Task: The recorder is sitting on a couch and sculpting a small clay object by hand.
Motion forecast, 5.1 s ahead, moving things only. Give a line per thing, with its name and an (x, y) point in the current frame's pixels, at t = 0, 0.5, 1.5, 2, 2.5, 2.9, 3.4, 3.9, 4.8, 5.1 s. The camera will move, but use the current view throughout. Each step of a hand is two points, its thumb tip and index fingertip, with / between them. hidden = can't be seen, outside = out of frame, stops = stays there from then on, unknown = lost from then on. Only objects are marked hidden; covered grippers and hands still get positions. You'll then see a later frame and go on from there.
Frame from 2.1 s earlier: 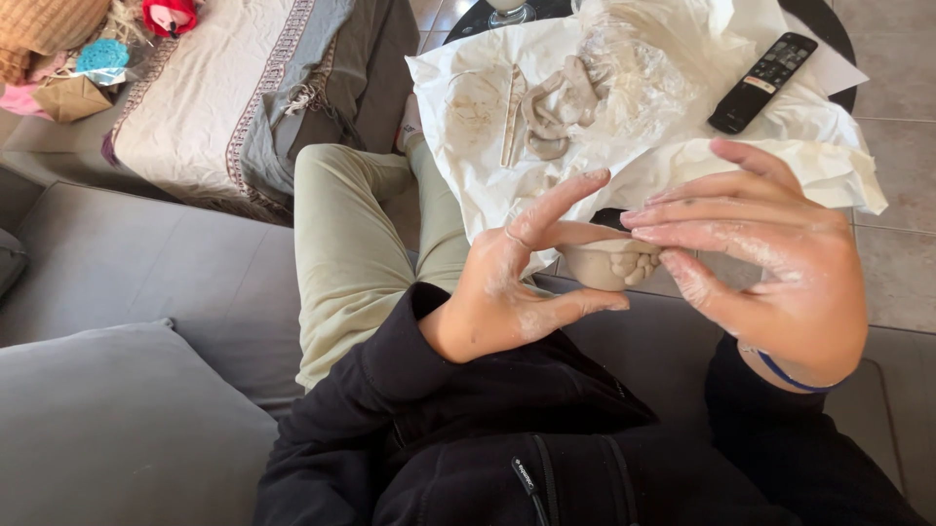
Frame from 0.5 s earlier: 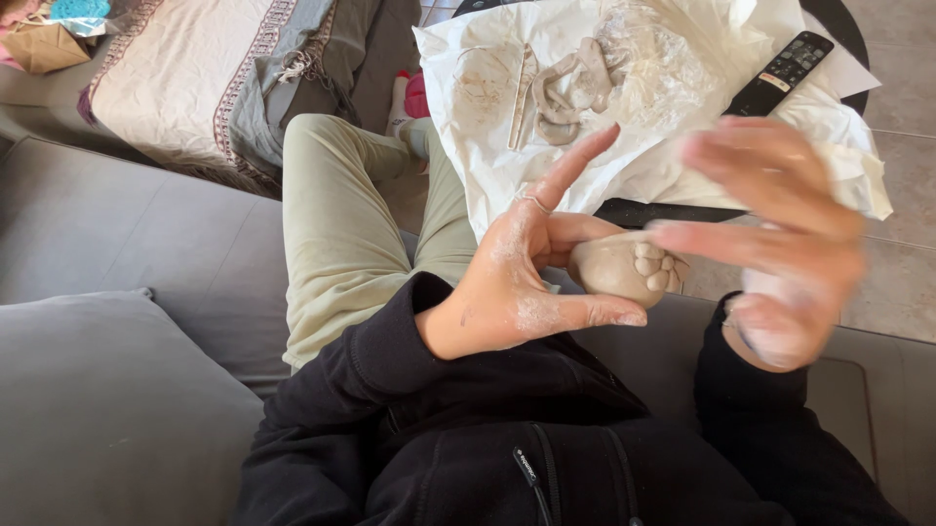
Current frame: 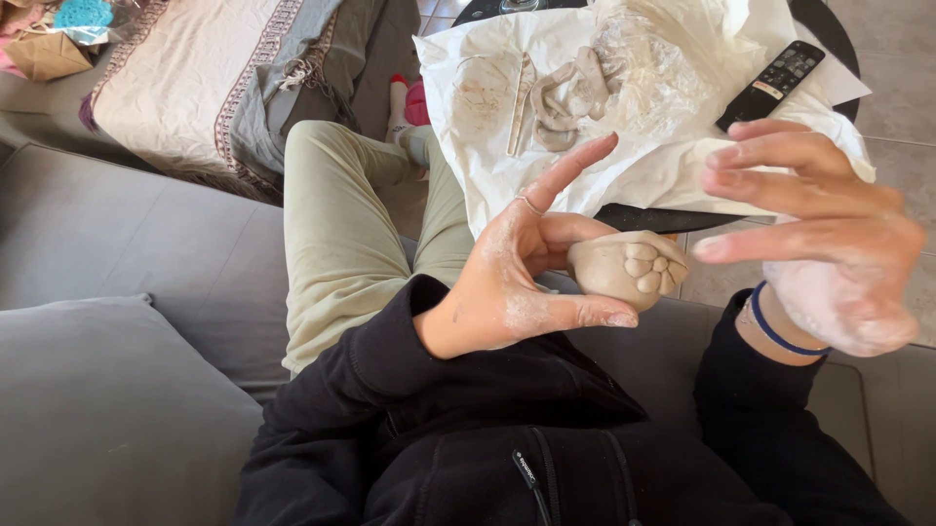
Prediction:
small clay bowl with flower decoration: (626, 269) (640, 291) (604, 246) (579, 183) (582, 182) (570, 145) (599, 134) (644, 150) (647, 170) (637, 164)
left hand: (620, 326)/(596, 146) (610, 350)/(593, 160) (557, 265)/(586, 147) (576, 221)/(558, 151) (575, 212)/(567, 143) (518, 155)/(515, 88) (472, 146)/(583, 120) (495, 185)/(636, 148) (502, 213)/(633, 163) (490, 198)/(624, 159)
right hand: (836, 305)/(708, 237) (806, 290)/(652, 264) (693, 365)/(648, 291) (653, 194)/(634, 129) (630, 178)/(632, 150) (612, 168)/(618, 95) (635, 155)/(648, 65) (643, 200)/(652, 97) (650, 217)/(683, 75) (638, 210)/(705, 74)

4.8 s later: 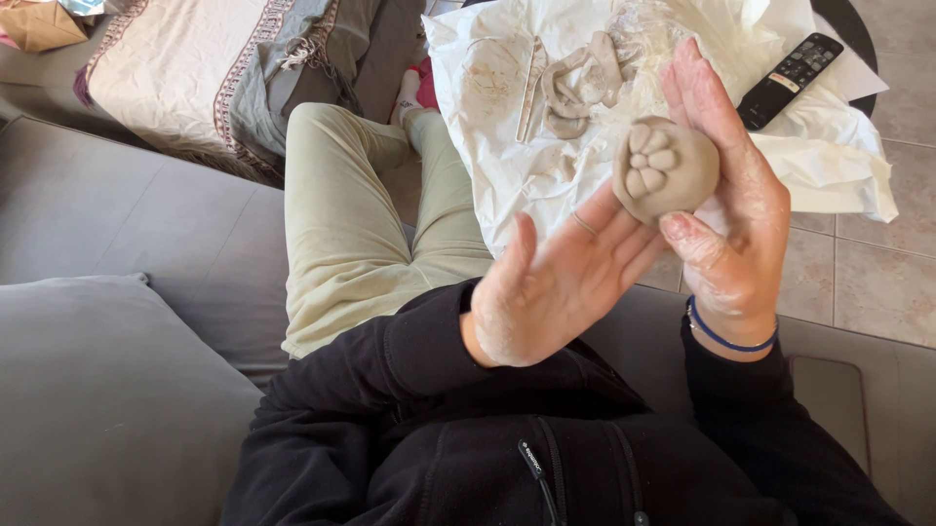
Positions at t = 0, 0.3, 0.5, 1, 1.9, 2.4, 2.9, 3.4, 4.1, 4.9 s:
small clay bowl with flower decoration: (665, 171) (654, 165) (664, 166) (658, 176) (638, 151) (684, 187) (661, 168) (644, 159) (692, 197) (699, 226)
left hand: (517, 211)/(648, 164) (504, 195)/(639, 159) (500, 199)/(644, 164) (474, 163)/(631, 163) (462, 145)/(612, 141) (537, 283)/(657, 219) (458, 210)/(628, 157) (449, 171)/(617, 143) (462, 176)/(661, 173) (481, 161)/(672, 192)
right hand: (666, 219)/(706, 75) (654, 212)/(729, 75) (636, 211)/(685, 90) (647, 239)/(687, 112) (708, 144)/(718, 119) (676, 242)/(707, 112) (680, 218)/(706, 98) (721, 132)/(732, 110) (737, 248)/(749, 171) (733, 267)/(750, 230)

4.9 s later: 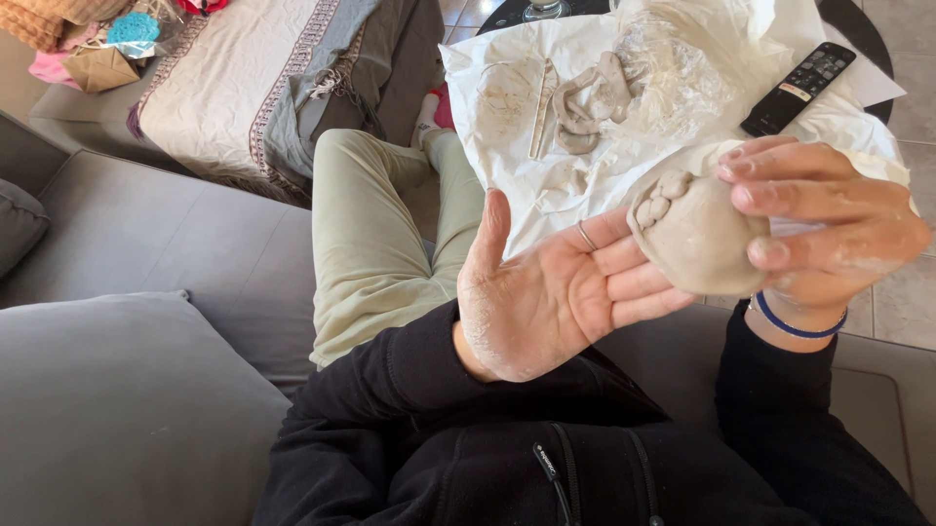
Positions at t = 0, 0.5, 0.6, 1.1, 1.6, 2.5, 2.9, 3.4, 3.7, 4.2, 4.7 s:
small clay bowl with flower decoration: (699, 231) (694, 247) (684, 227) (645, 219) (667, 262) (624, 238) (642, 250) (620, 254) (635, 261) (648, 242) (639, 255)
left hand: (484, 177)/(672, 199) (544, 229)/(665, 230) (570, 247)/(649, 210) (604, 250)/(619, 196) (638, 293)/(662, 220) (624, 299)/(598, 229) (640, 303)/(629, 234) (616, 304)/(594, 245) (633, 305)/(618, 251) (639, 304)/(634, 208) (651, 319)/(640, 195)
right hand: (738, 271)/(752, 233) (773, 282)/(777, 302) (766, 254)/(765, 260) (648, 290)/(668, 193) (742, 287)/(711, 262) (696, 219)/(686, 191) (735, 237)/(709, 193) (689, 233)/(674, 203) (745, 247)/(689, 202) (791, 323)/(766, 237) (685, 237)/(663, 212)

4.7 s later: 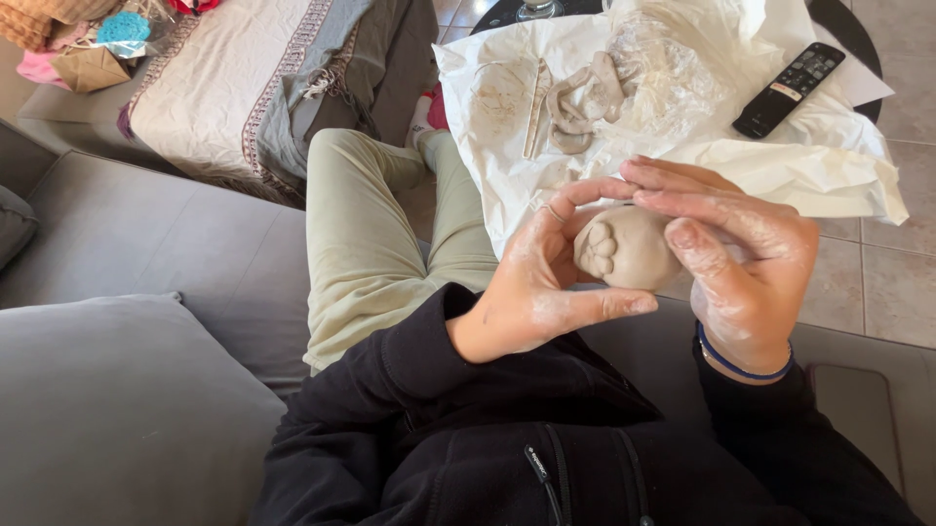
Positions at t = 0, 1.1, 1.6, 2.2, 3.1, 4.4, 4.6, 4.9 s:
small clay bowl with flower decoration: (629, 247) (618, 234) (619, 202) (623, 202) (619, 202) (631, 220) (633, 217) (635, 214)
left hand: (641, 310)/(630, 188) (631, 271)/(619, 187) (605, 247)/(602, 172) (582, 211)/(602, 172) (578, 212)/(590, 172) (505, 164)/(608, 176) (505, 167)/(611, 174) (523, 170)/(618, 176)
right hand: (673, 228)/(652, 205) (622, 240)/(649, 186) (643, 227)/(641, 171) (633, 230)/(642, 167) (665, 182)/(635, 151) (599, 272)/(614, 185) (626, 252)/(623, 198) (659, 183)/(644, 184)

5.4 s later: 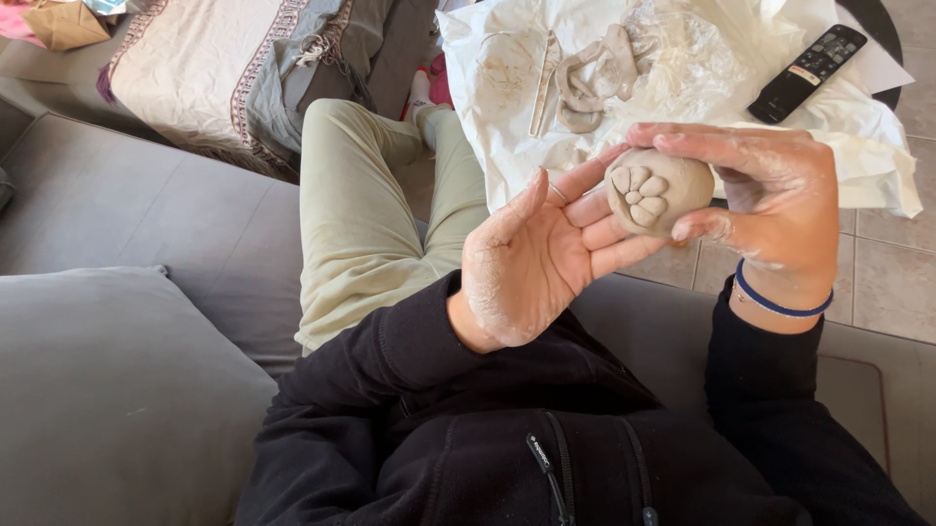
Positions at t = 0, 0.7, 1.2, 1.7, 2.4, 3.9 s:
small clay bowl with flower decoration: (658, 191) (683, 156) (715, 208) (717, 209) (627, 190) (656, 210)
left hand: (535, 162)/(629, 150) (467, 186)/(629, 121) (513, 227)/(671, 176) (516, 241)/(667, 170) (595, 222)/(593, 148) (617, 252)/(629, 163)
right hand: (664, 239)/(663, 137) (793, 218)/(781, 89) (724, 267)/(781, 153) (725, 271)/(795, 162) (661, 232)/(654, 186) (747, 228)/(686, 198)

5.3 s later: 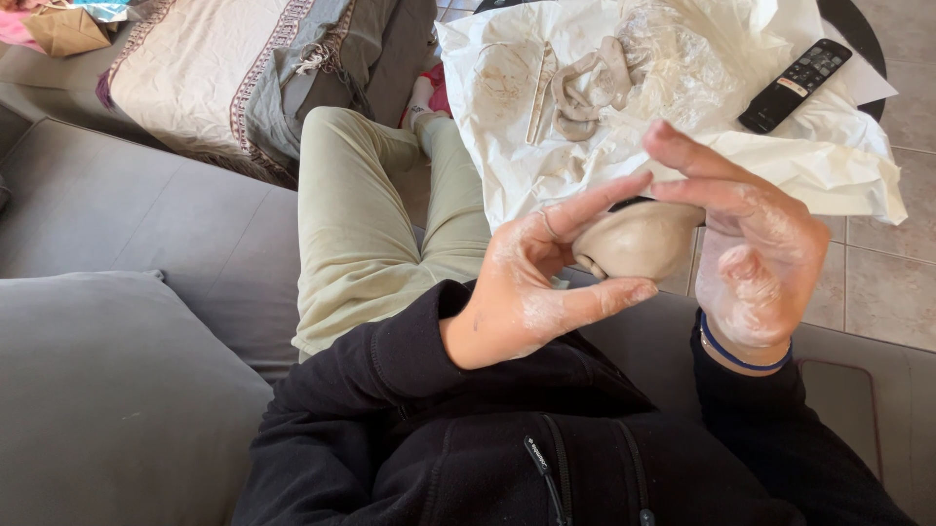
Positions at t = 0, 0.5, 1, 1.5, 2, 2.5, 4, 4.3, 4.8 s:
small clay bowl with flower decoration: (635, 243) (603, 210) (634, 245) (641, 252) (634, 232) (602, 202) (638, 253) (635, 246) (644, 235)
left hand: (638, 298)/(639, 189) (601, 276)/(583, 164) (636, 308)/(639, 207) (638, 313)/(648, 218) (622, 289)/(626, 191) (587, 261)/(574, 159) (632, 309)/(640, 223) (616, 306)/(617, 215) (628, 297)/(628, 205)
right hand: (735, 251)/(670, 191) (677, 275)/(658, 177) (712, 286)/(654, 206) (715, 308)/(645, 230) (782, 304)/(680, 206) (738, 303)/(662, 195) (777, 329)/(655, 228) (695, 293)/(690, 155) (694, 258)/(692, 203)

